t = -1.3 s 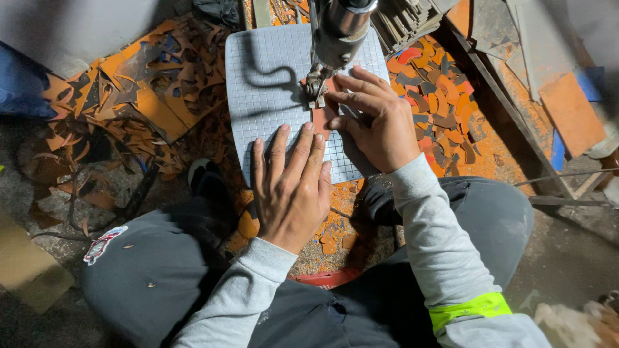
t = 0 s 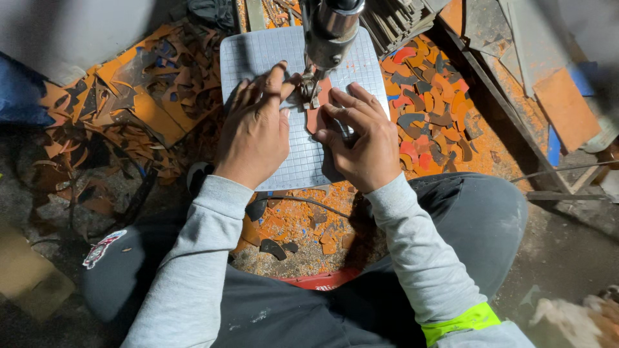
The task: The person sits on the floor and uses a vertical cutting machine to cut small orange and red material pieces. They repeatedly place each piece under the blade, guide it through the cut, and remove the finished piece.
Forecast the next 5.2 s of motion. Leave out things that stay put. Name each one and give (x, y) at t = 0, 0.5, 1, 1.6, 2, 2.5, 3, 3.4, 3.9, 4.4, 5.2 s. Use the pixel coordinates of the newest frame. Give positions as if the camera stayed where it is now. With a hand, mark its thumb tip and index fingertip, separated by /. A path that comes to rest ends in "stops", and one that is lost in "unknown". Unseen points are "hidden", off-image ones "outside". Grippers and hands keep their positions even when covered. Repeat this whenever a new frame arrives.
curved reddish-orange material piece: (318, 101) (315, 97) (311, 94) (306, 88) (303, 85) (300, 82) (297, 78) (296, 78) (296, 78) (295, 77) (298, 67)
left hand: (285, 110)/(279, 60) (276, 108)/(291, 85) (274, 110)/(288, 86) (288, 100)/(287, 89) (289, 91)/(284, 86) (289, 89)/(284, 85) (291, 90)/(281, 90) (288, 93)/(280, 93) (287, 92)/(279, 95) (288, 93)/(278, 94) (285, 88)/(282, 83)
right hand: (322, 133)/(327, 107) (323, 131)/(326, 105) (322, 126)/(326, 104) (322, 121)/(326, 100) (323, 119)/(325, 99) (322, 116)/(326, 97) (323, 111)/(325, 95) (328, 108)/(327, 94) (329, 104)/(325, 89) (329, 102)/(328, 85) (342, 82)/(324, 75)

